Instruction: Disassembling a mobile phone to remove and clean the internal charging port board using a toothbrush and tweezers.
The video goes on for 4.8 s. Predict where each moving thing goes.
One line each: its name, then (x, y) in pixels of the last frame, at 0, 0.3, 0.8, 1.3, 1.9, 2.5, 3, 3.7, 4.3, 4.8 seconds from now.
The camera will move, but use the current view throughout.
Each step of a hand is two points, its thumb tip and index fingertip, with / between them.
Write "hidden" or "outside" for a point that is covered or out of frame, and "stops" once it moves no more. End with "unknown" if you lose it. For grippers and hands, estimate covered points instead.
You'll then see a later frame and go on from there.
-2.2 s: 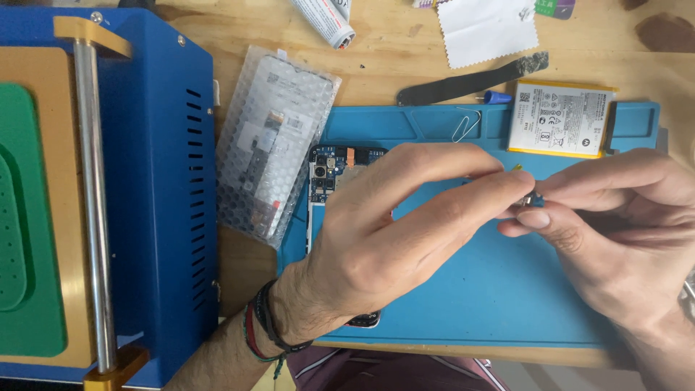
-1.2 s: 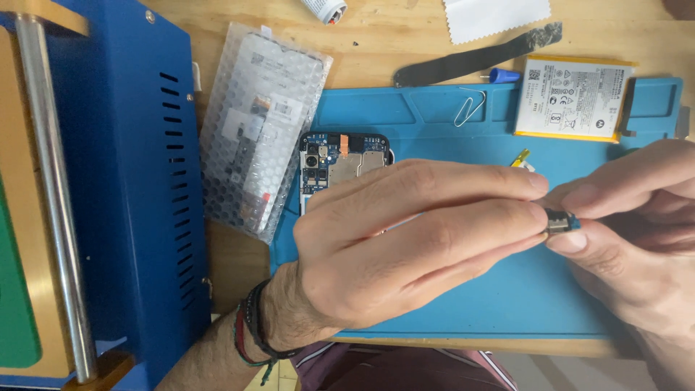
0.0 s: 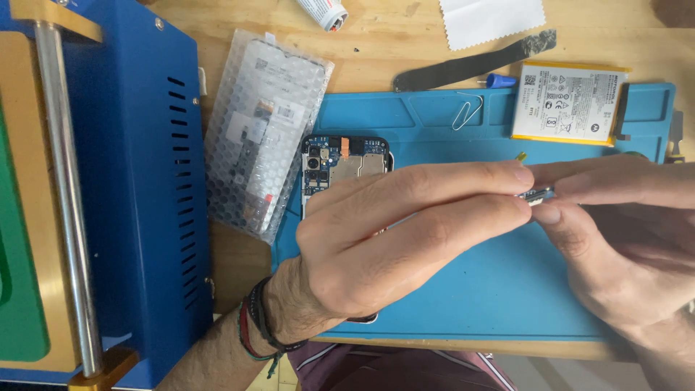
small blue charging port board: (534, 197) (526, 191) (524, 185) (515, 178) (504, 170) (518, 208) (518, 217) (519, 229) (465, 215) (404, 184)
tiny black rubber port gasket: hidden (529, 188) (527, 176) (521, 179) (513, 181) (541, 263) (546, 273) (552, 288) (502, 229) (354, 309)
left hand: (487, 212)/(519, 210) (485, 212)/(518, 201) (503, 214)/(509, 212) (505, 227)/(512, 220) (487, 183)/(485, 203) (501, 250)/(507, 270) (500, 242)/(512, 258) (508, 239)/(502, 240) (476, 232)/(463, 203) (407, 187)/(417, 170)
right hand: (538, 200)/(553, 190) (541, 190)/(537, 193) (531, 194)/(530, 180) (524, 194)/(544, 193) (518, 170)/(522, 167) (529, 200)/(538, 184) (520, 199)/(525, 192) (560, 238)/(561, 217) (517, 201)/(547, 200) (373, 276)/(371, 272)

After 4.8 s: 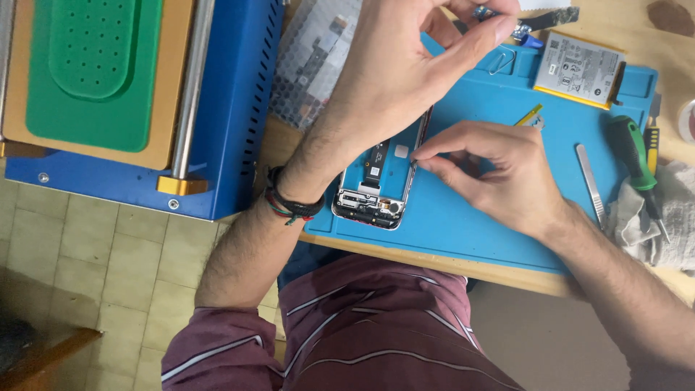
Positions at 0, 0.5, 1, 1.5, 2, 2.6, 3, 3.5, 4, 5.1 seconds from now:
small blue charging port board: (501, 23) (521, 46) (541, 67) (554, 117) (579, 145) (555, 131) (555, 76) (544, 34) (559, 43) (559, 62)
purple and white toothbrush: outside outside outside hidden hidden hidden hidden outside (623, 147) (563, 167)
tiny black rubber port gasket: (415, 164) (397, 162) (410, 160) hidden hidden hidden hidden hidden hidden hidden
left hand: (506, 20)/(512, 14) (528, 48)/(534, 53) (542, 83)/(546, 60) (568, 106)/(578, 97) (579, 103)/(585, 108) (582, 125)/(593, 105) (565, 96)/(550, 69) (540, 53)/(546, 22) (556, 60)/(558, 24) (554, 78)/(554, 56)
right hand: (421, 161)/(420, 157) (412, 164)/(402, 161) (547, 98)/(560, 84) (566, 125)/(580, 119) (572, 162)/(566, 148) (561, 156)/(561, 142) outside/(614, 5) outside (612, 187)/(591, 165) (561, 202)/(577, 158)

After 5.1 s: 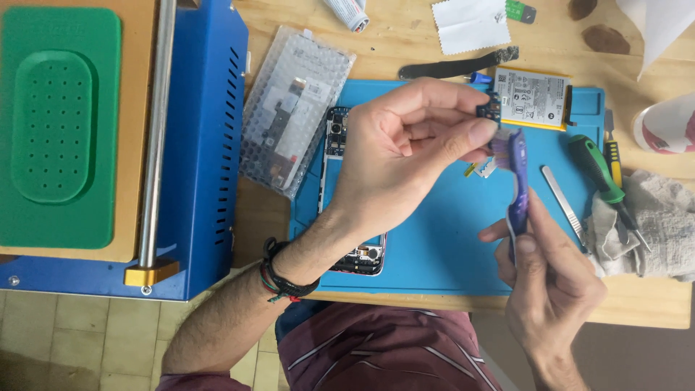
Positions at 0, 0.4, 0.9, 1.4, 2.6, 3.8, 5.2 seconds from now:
small blue charging port board: (491, 117) (492, 116) (497, 118) (492, 124) (515, 143) (507, 139) (501, 136)
purple and white toothbrush: (519, 206) (520, 201) (509, 212) (507, 220) (531, 236) (524, 235) (552, 235)
left hand: (487, 134)/(486, 110) (488, 133)/(484, 109) (498, 138)/(494, 113) (498, 143)/(493, 119) (505, 159)/(504, 128) (506, 159)/(504, 126) (492, 147)/(487, 115)
right hand: (529, 235)/(536, 189) (526, 234)/(533, 188) (519, 240)/(527, 194) (518, 241)/(526, 198) (543, 260)/(544, 223) (533, 259)/(538, 216) (568, 261)/(570, 225)

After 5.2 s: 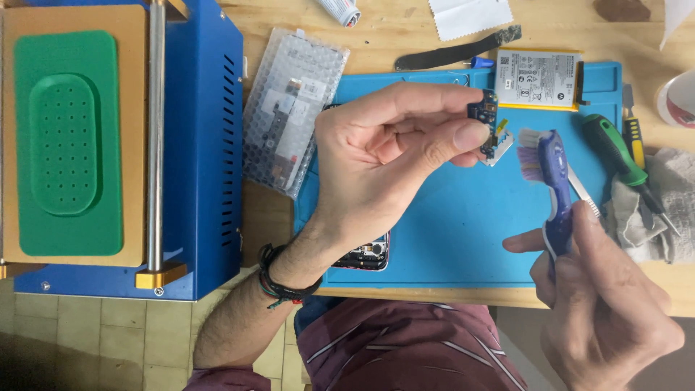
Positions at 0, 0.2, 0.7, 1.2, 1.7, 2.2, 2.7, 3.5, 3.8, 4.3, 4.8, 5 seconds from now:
small blue charging port board: (486, 124) (485, 122) (493, 126) (499, 118) (474, 105) (496, 139) (500, 157) (498, 158) (480, 112) (493, 163) stops
purple and white toothbrush: (559, 223) (538, 223) (542, 213) (538, 207) (634, 222) (558, 207) (555, 214) (555, 211) (573, 220) (548, 222) (535, 224) (537, 226)
left hand: (476, 136)/(471, 103) (473, 139)/(473, 101) (485, 139)/(487, 107) (486, 137)/(487, 103) (459, 117)/(460, 78) (481, 149)/(497, 98) (485, 165)/(505, 136) (488, 168)/(503, 139) (480, 131)/(479, 98) (476, 160)/(476, 164) (467, 165)/(478, 172) (469, 164)/(475, 176)
right hand: (578, 250)/(578, 212) (564, 245)/(554, 210) (559, 243)/(554, 204) (554, 240)/(555, 198) (622, 247)/(640, 192) (566, 214)/(567, 194) (571, 209)/(564, 200) (574, 209)/(565, 205) (587, 243)/(599, 202) (556, 259)/(563, 193) (540, 256)/(555, 201) (543, 255)/(557, 202)

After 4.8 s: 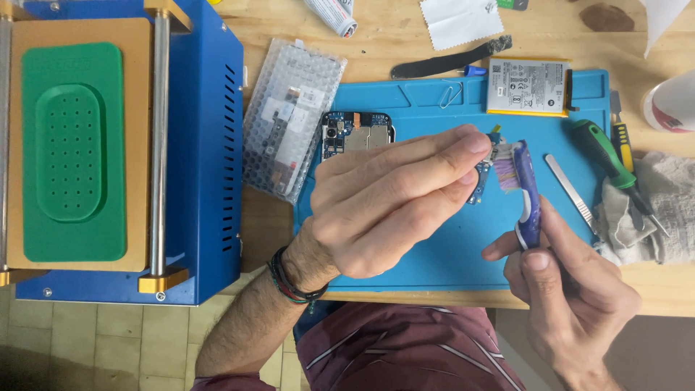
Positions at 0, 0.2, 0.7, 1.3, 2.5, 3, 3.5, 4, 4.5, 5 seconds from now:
small blue charging port board: (484, 169) (483, 167) (480, 162) (483, 175) (465, 157) (464, 160) (499, 180) (509, 196) (508, 201) (509, 201)
purple and white toothbrush: (530, 225) (532, 227) (523, 230) (529, 230) (546, 223) (553, 223) (616, 126) (590, 157) (570, 173) (567, 173)
left hand: (463, 169)/(473, 175) (465, 167)/(471, 178) (461, 166)/(469, 175) (467, 177)/(474, 179) (449, 142)/(438, 169) (457, 155)/(448, 177) (500, 186)/(483, 171) (504, 176)/(496, 165) (499, 179)/(494, 164) (496, 183)/(493, 167)
right hand: (535, 257)/(549, 203) (538, 255)/(551, 203) (532, 254)/(545, 202) (535, 254)/(550, 200) (556, 252)/(573, 201) (554, 249)/(568, 192) (557, 179)/(532, 173) (543, 199)/(533, 198) (541, 202)/(533, 206) (539, 198)/(534, 209)

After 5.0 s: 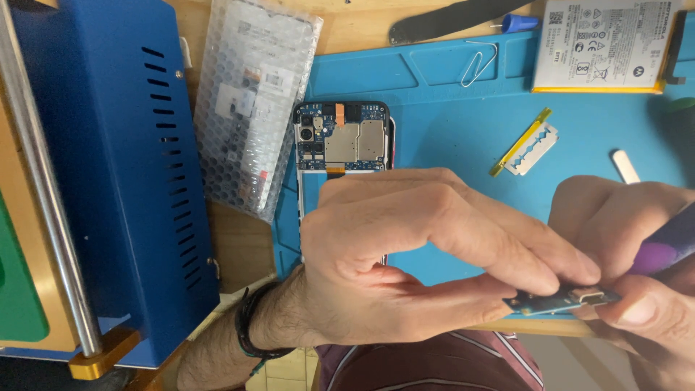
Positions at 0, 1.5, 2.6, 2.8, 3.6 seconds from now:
small blue charging port board: (563, 300) (514, 226) (540, 364) (543, 317) (552, 255)
purple and white toothbrush: (670, 241) (668, 131) (654, 135) stops
slim metal tweezers: (625, 167) (625, 167) (643, 242) (645, 242) (661, 242)
left hand: (542, 265)/(543, 272) (526, 248)/(486, 199) (540, 362)/(518, 338) (546, 324)/(519, 299) (535, 246)/(533, 234)
right hand: (617, 299)/(598, 288) (691, 167)/outside (565, 212)/(566, 217) outside (686, 250)/(617, 276)

